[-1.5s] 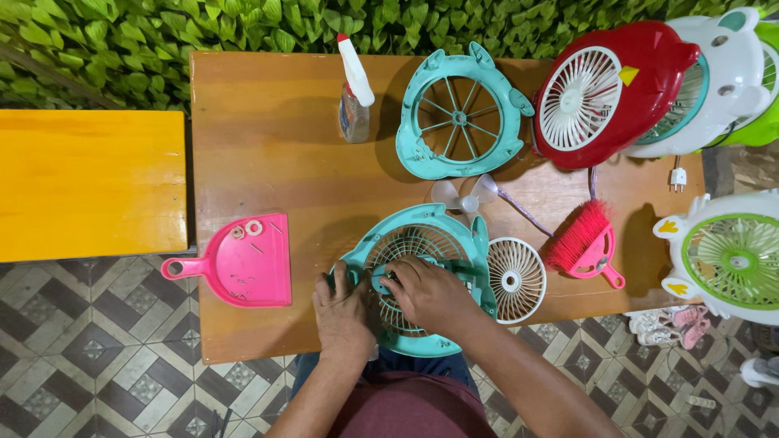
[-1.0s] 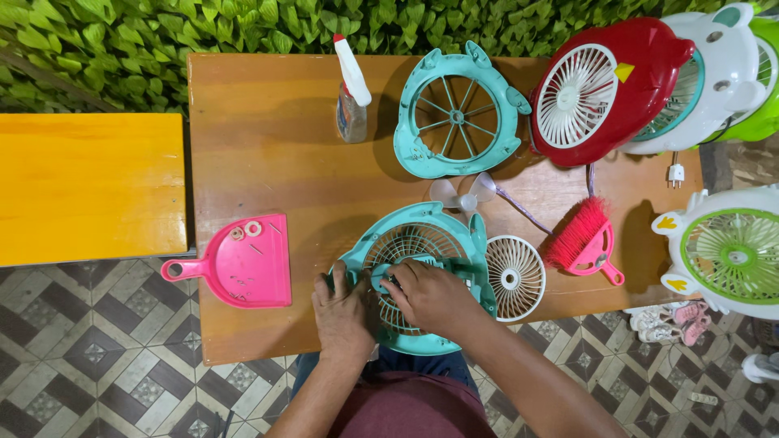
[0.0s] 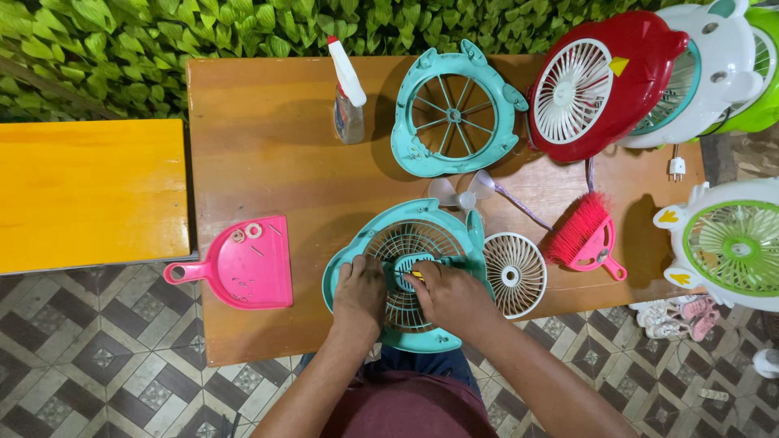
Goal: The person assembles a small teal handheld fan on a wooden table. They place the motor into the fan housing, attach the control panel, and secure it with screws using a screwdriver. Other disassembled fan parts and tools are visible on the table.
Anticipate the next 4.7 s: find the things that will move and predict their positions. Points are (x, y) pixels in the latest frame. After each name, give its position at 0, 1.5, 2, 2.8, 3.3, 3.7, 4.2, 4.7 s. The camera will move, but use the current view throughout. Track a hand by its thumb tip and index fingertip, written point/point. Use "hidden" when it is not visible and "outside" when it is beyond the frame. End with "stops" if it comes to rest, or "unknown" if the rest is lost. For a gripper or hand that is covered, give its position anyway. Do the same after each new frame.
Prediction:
right hand: (407, 281)/(419, 273) (395, 275)/(409, 270) (403, 276)/(412, 266) (396, 282)/(411, 276) (395, 280)/(409, 263) (401, 281)/(410, 267) (401, 279)/(405, 260) (400, 282)/(402, 267)

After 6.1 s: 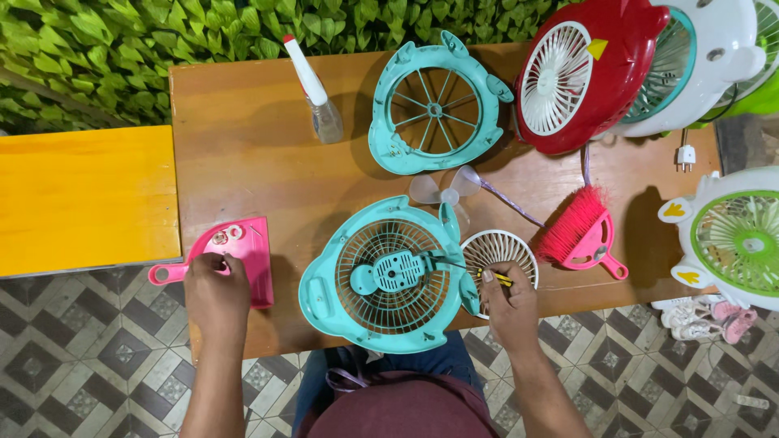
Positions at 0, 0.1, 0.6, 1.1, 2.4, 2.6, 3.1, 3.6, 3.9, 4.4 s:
yellow and black screwdriver: (497, 277) (496, 277) (480, 286) (457, 274) (410, 268) (407, 267) (402, 269) stops
left hand: (230, 257)/(222, 260) (254, 272)/(250, 271) (398, 300)/(402, 291) (387, 289)/(396, 276) (384, 289)/(384, 258) (394, 296)/(385, 254) (399, 295)/(385, 254) (397, 297)/(385, 252) (398, 296)/(388, 257) (395, 299)/(397, 257)
right hand: (486, 274)/(484, 276) (486, 276)/(486, 273) (486, 283)/(480, 281) (460, 282)/(464, 273) (405, 277)/(414, 259) (402, 277)/(411, 260) (398, 276)/(408, 265) (396, 275)/(409, 267) stops

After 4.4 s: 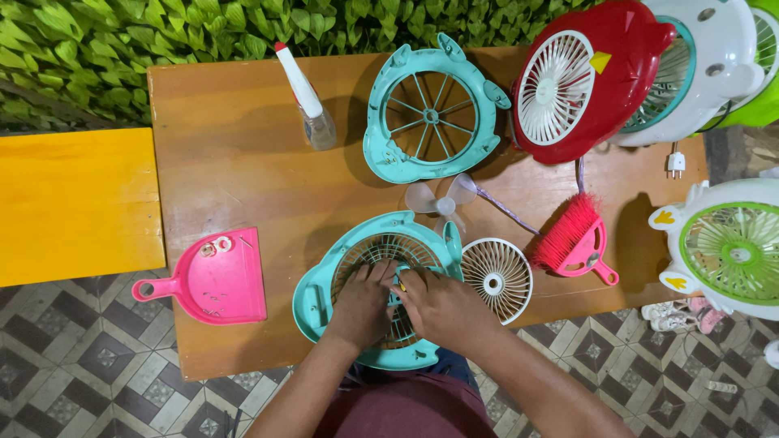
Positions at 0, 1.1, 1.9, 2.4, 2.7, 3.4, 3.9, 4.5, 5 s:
left hand: (393, 309)/(396, 266) (394, 295)/(389, 266) (388, 293)/(390, 273) (392, 295)/(392, 274) (395, 293)/(389, 260) (392, 298)/(392, 266) (394, 306)/(392, 262) (388, 298)/(394, 270) (384, 303)/(394, 266)
right hand: (398, 295)/(414, 287) (399, 291)/(417, 283) (386, 288)/(403, 283) (382, 293)/(400, 284) (392, 301)/(409, 291) (393, 289)/(407, 281) (409, 285)/(411, 275) (401, 296)/(408, 284) (396, 303)/(407, 280)

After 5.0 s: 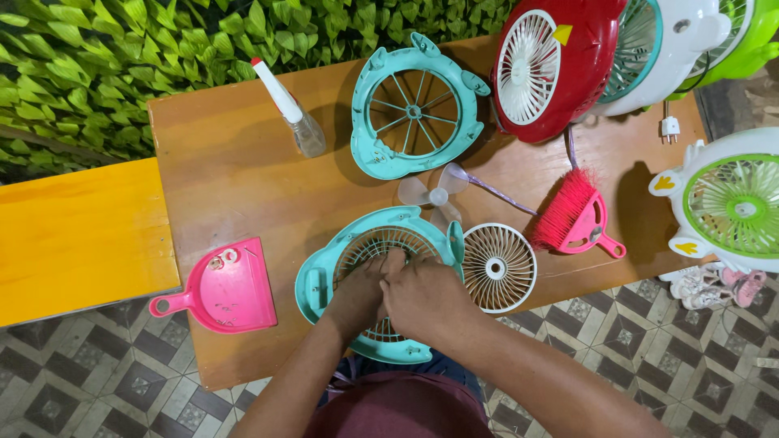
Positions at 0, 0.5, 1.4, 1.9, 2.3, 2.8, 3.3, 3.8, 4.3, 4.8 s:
yellow and black screwdriver: hidden hidden hidden hidden hidden hidden hidden (453, 264) (519, 278) (498, 301)
left hand: (391, 300)/(396, 263) (383, 306)/(383, 259) (385, 301)/(382, 268) (389, 303)/(382, 260) (389, 304)/(383, 265) (392, 302)/(382, 265) (396, 299)/(378, 257) (400, 303)/(376, 254) (227, 298)/(220, 288) (223, 319)/(218, 310)
right hand: (399, 295)/(407, 271) (402, 278)/(411, 269) (383, 284)/(399, 275) (395, 285)/(405, 269) (393, 281)/(404, 267) (396, 284)/(402, 267) (382, 272)/(407, 269) (440, 257)/(456, 267) (541, 269)/(528, 268) (509, 286)/(504, 281)

